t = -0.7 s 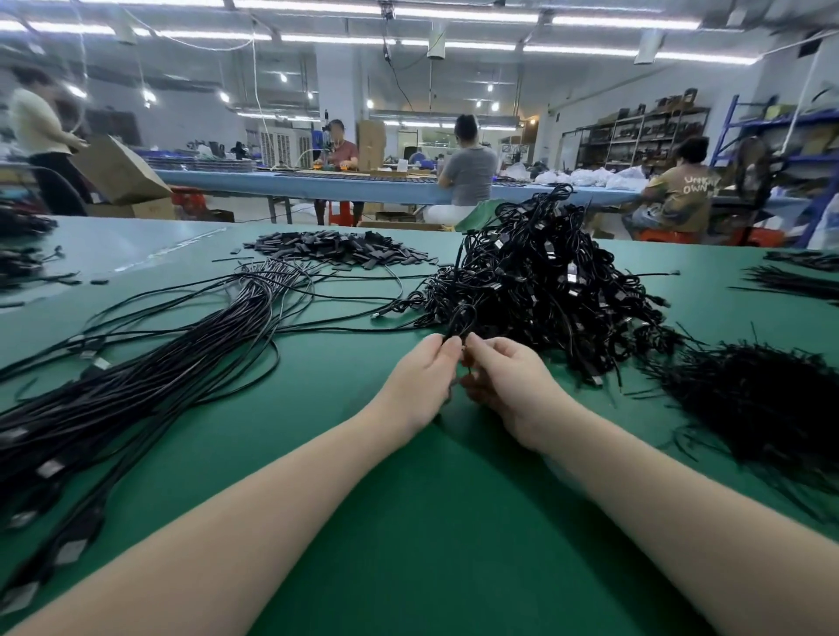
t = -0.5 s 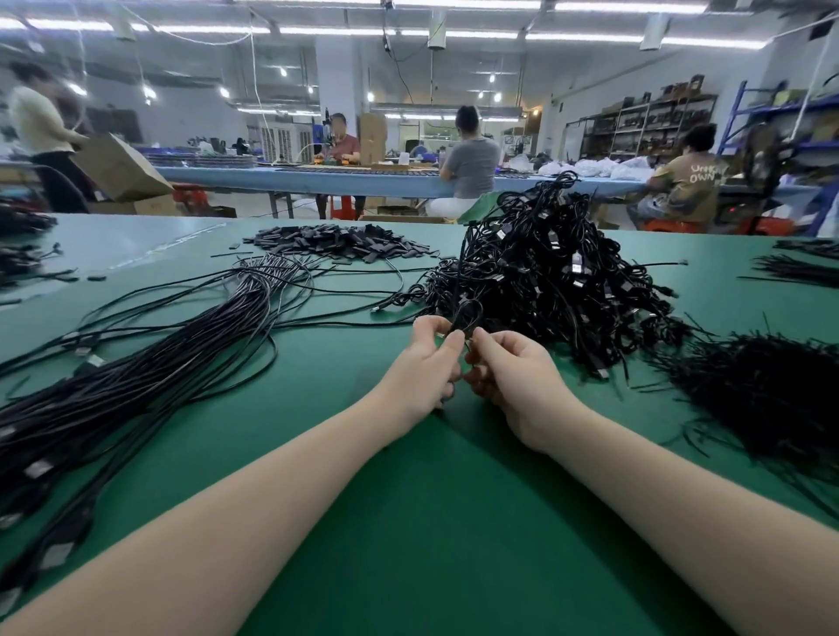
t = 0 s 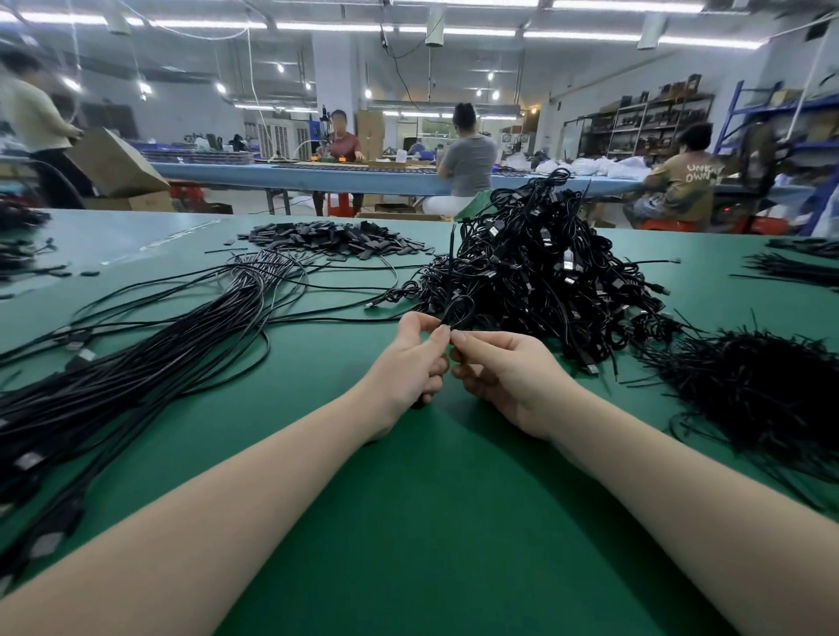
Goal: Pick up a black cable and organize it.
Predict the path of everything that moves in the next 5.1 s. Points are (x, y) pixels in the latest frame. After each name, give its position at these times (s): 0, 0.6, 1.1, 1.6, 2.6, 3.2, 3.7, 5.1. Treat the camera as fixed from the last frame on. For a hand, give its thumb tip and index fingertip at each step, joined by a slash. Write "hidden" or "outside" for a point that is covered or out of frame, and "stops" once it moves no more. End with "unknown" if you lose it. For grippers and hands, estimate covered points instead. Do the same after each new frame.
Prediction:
coiled black USB cable: (452, 328) (451, 330) (464, 343) (454, 347) (444, 349) (448, 342) (438, 342) (445, 347)
left hand: (444, 325)/(445, 329) (441, 323)/(446, 335) (451, 319)/(461, 366) (431, 338)/(466, 316) (437, 338)/(459, 314) (452, 337)/(446, 332) (439, 315)/(415, 304) (435, 347)/(460, 320)
right hand: (449, 337)/(444, 342) (456, 334)/(454, 346) (480, 330)/(476, 337) (471, 334)/(464, 331) (468, 331)/(470, 334) (467, 339)/(454, 340) (473, 331)/(465, 328) (473, 335)/(463, 325)

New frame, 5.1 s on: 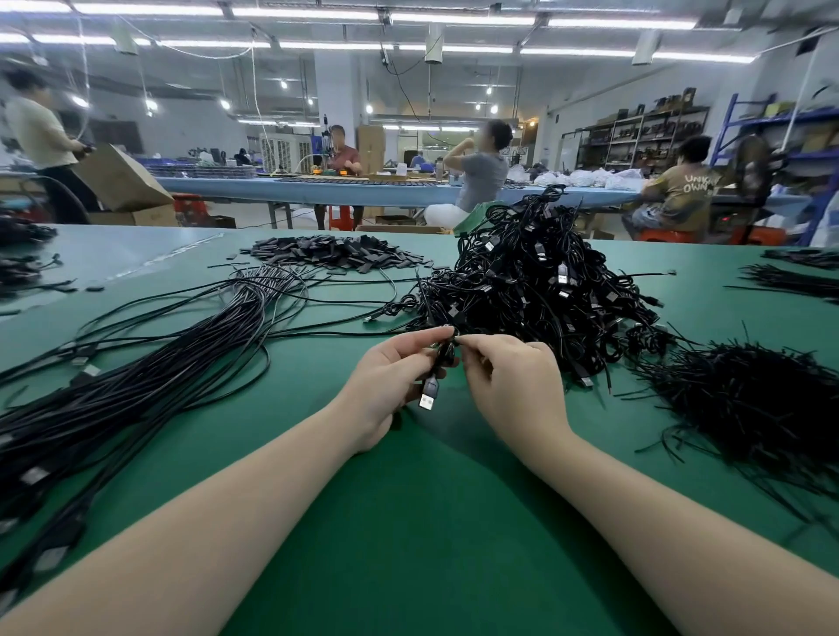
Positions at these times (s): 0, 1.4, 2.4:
left hand: (431, 360)/(455, 334) (456, 373)/(460, 346) (461, 369)/(462, 343)
right hand: (468, 348)/(458, 338) (462, 337)/(473, 378) (471, 332)/(481, 369)

